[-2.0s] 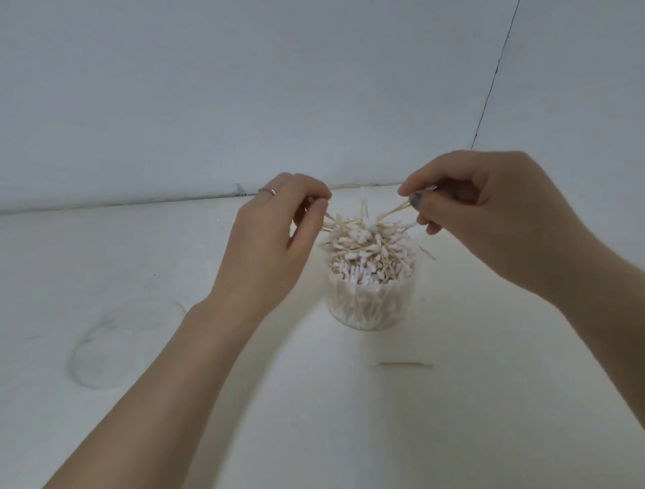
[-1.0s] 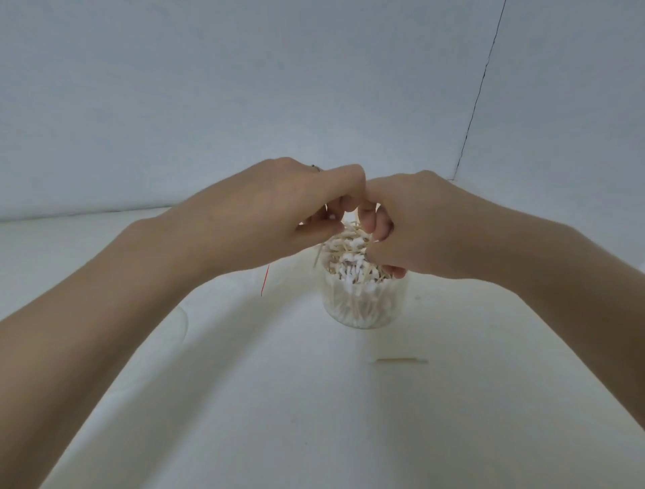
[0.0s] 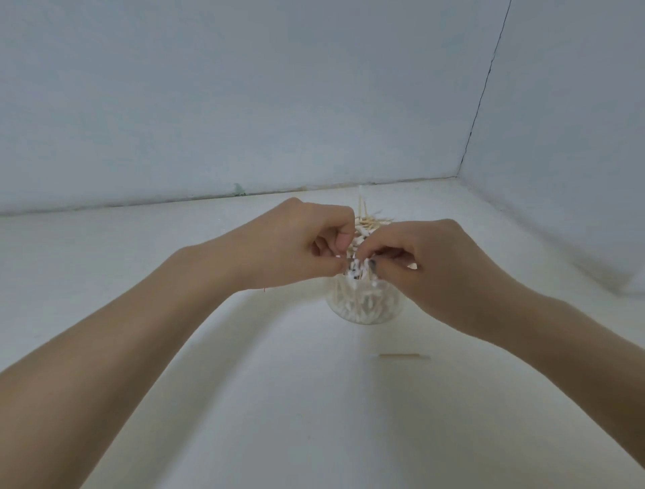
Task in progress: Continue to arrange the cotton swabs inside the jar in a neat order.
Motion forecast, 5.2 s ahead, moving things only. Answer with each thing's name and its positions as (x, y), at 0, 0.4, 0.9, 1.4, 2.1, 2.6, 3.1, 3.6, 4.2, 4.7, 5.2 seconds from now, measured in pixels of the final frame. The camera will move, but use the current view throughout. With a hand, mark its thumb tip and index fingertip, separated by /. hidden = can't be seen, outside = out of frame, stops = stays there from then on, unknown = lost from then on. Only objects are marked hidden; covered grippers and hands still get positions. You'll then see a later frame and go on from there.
bunch of wooden cotton swabs: (359, 252) (360, 244) (364, 240) (372, 238) (377, 239) (374, 240) (375, 236) (365, 235) (363, 235) (349, 220) (349, 224)
left hand: (341, 261)/(336, 252) (340, 262)/(334, 255) (339, 247)/(329, 240) (353, 243)/(334, 232) (358, 233)/(361, 238) (366, 249)/(362, 236) (354, 222)/(358, 228) (335, 210)/(338, 224) (344, 212)/(338, 228) (333, 175)/(330, 194) (335, 188)/(332, 206)
right hand: (383, 262)/(356, 267) (375, 263)/(357, 275) (382, 287)/(375, 264) (410, 224)/(407, 219) (404, 251)/(392, 247) (389, 250)/(378, 241) (405, 240)/(396, 242) (412, 253)/(392, 243) (406, 270)/(392, 250) (369, 257)/(361, 222) (380, 234)/(370, 231)

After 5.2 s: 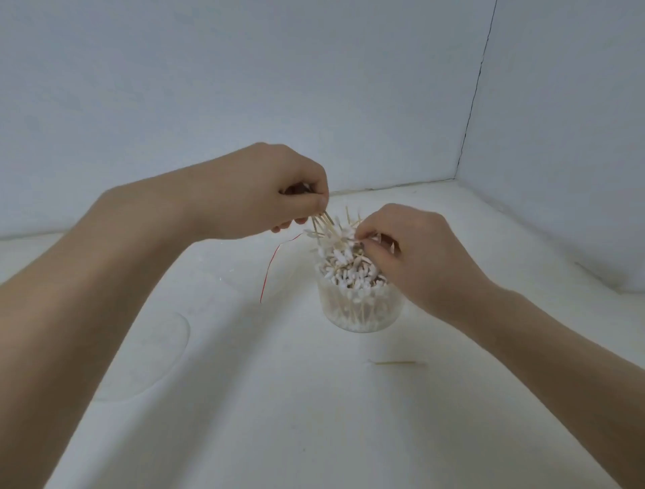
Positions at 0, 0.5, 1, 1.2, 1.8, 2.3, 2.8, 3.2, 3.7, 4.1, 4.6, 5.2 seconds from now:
bunch of wooden cotton swabs: (338, 234) (367, 241) (376, 239) (371, 241) (379, 247) (374, 249) (363, 254) (360, 256) (362, 249) (352, 245) (353, 241) (348, 245)
left hand: (321, 199)/(319, 217) (352, 236)/(348, 252) (368, 248)/(349, 260) (359, 235)/(342, 247) (368, 256)/(344, 271) (350, 246)/(347, 271) (356, 270)/(351, 265) (364, 273)/(353, 271) (358, 268)/(350, 271) (339, 251)/(329, 233) (335, 239)/(327, 196) (338, 276)/(335, 222)
right hand: (370, 241)/(361, 240) (390, 226)/(374, 225) (392, 215)/(376, 218) (397, 199)/(382, 200) (403, 234)/(391, 244) (404, 241)/(393, 254) (377, 234)/(373, 253) (376, 251)/(360, 257) (392, 264)/(385, 226) (386, 282)/(374, 233) (381, 292)/(371, 252) (384, 258)/(365, 234)

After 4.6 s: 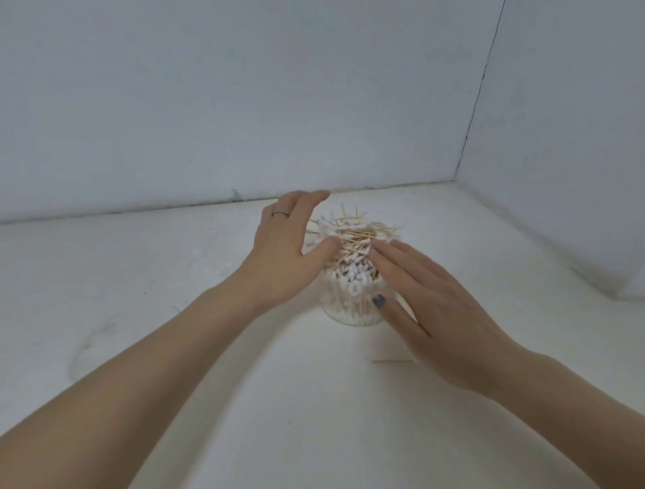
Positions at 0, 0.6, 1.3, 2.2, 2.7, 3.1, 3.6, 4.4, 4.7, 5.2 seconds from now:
bunch of wooden cotton swabs: (355, 238) (350, 242) (349, 244) (366, 223) (384, 209) (378, 218) (379, 217) (373, 222) (373, 228) (366, 235)
left hand: (337, 236)/(329, 192) (338, 273)/(337, 218) (328, 251)/(335, 239) (330, 226)/(342, 224) (332, 213)/(336, 216) (341, 234)/(341, 231) (335, 214)/(340, 219) (321, 237)/(323, 244) (321, 237)/(331, 223) (317, 216)/(320, 218)
right hand: (382, 291)/(372, 250) (386, 256)/(367, 232) (366, 250)/(349, 226) (374, 214)/(370, 216) (390, 186)/(387, 183) (380, 205)/(371, 196) (393, 203)/(387, 194) (390, 211)/(379, 199) (377, 209)/(367, 206) (344, 248)/(348, 240)

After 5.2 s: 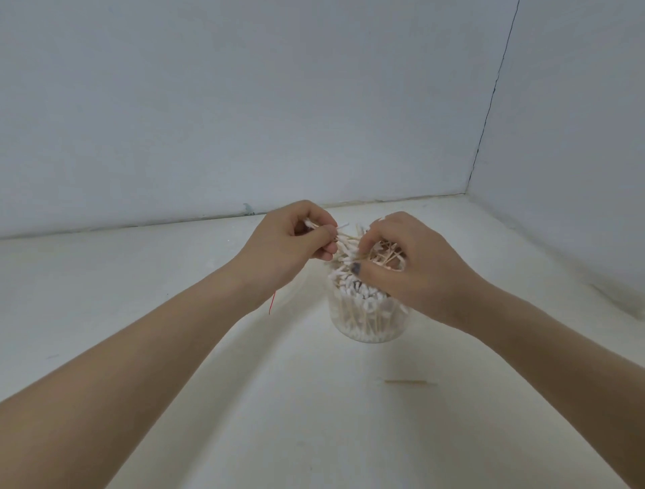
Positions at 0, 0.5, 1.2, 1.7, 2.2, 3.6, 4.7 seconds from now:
bunch of wooden cotton swabs: (378, 252) (376, 249) (370, 248) (362, 245) (362, 246) (366, 235) (372, 247)
left hand: (328, 232)/(332, 234) (342, 233)/(333, 234) (347, 234)/(336, 240) (335, 221)/(328, 233) (341, 216)/(330, 243) (342, 212)/(332, 223) (328, 248)/(336, 254)
right hand: (356, 264)/(360, 257) (359, 250)/(359, 252) (359, 247)/(356, 248) (360, 249)/(356, 249) (364, 245)/(356, 242) (356, 238)/(356, 229) (373, 236)/(363, 231)

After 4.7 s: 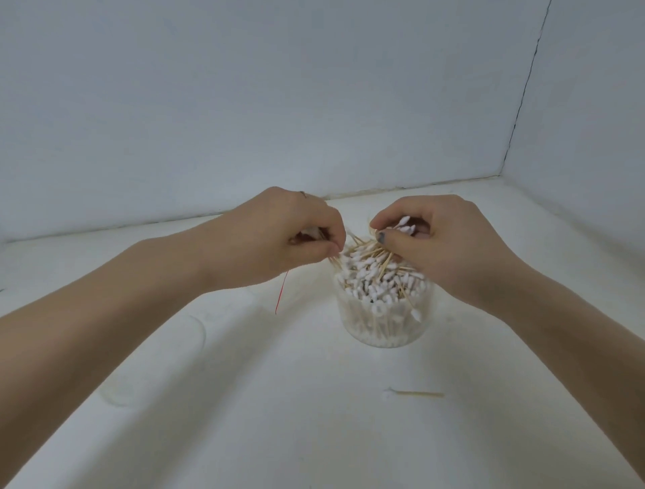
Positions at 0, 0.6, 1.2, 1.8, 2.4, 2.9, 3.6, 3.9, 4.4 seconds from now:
bunch of wooden cotton swabs: (381, 244) (381, 246) (378, 247) (383, 241) (393, 222) (395, 194) (397, 212) (394, 206) (389, 220)
left hand: (331, 246)/(340, 253) (342, 270)/(347, 279) (345, 235)/(332, 262) (364, 275)/(347, 283) (358, 279)/(355, 284) (436, 251)/(382, 173) (394, 223)/(394, 247) (407, 204)/(391, 246) (372, 228)/(372, 256)
right hand: (382, 232)/(370, 226) (383, 237)/(371, 230) (379, 237)/(368, 233) (393, 232)/(374, 230) (406, 213)/(394, 214) (410, 190)/(395, 186) (408, 173)/(378, 196) (399, 176)/(390, 210) (391, 188)/(376, 219)

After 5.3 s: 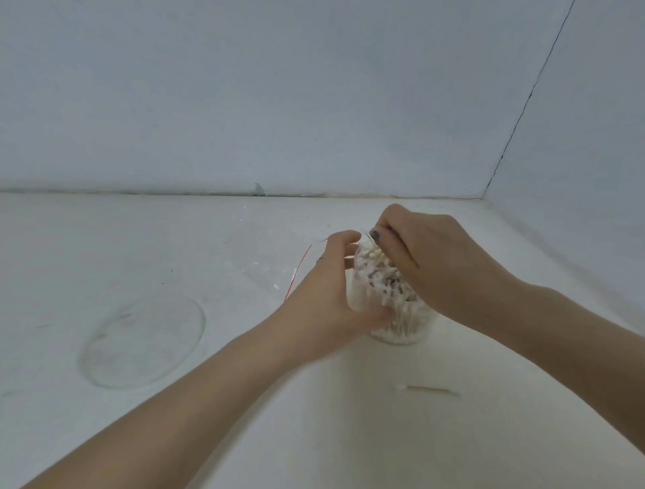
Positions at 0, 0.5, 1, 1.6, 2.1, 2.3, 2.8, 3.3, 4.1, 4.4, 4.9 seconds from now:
bunch of wooden cotton swabs: (377, 250) (387, 256) (386, 262) (376, 267) (397, 264) (403, 262) (410, 267) (401, 273) (384, 251) (401, 264) (401, 264)
left hand: (393, 312)/(362, 236) (418, 318)/(376, 245) (401, 315)/(389, 291) (402, 311)/(369, 257) (402, 313)/(388, 274) (402, 311)/(383, 268) (404, 310)/(395, 290) (403, 314)/(396, 290) (401, 318)/(380, 282) (393, 318)/(363, 245) (389, 315)/(378, 270)
right hand: (379, 226)/(389, 248) (400, 235)/(397, 249) (390, 235)/(391, 251) (375, 234)/(385, 267) (399, 232)/(395, 248) (409, 228)/(401, 241) (407, 235)/(414, 253) (383, 235)/(398, 247) (382, 267)/(391, 288) (431, 240)/(408, 209) (409, 308)/(383, 262)

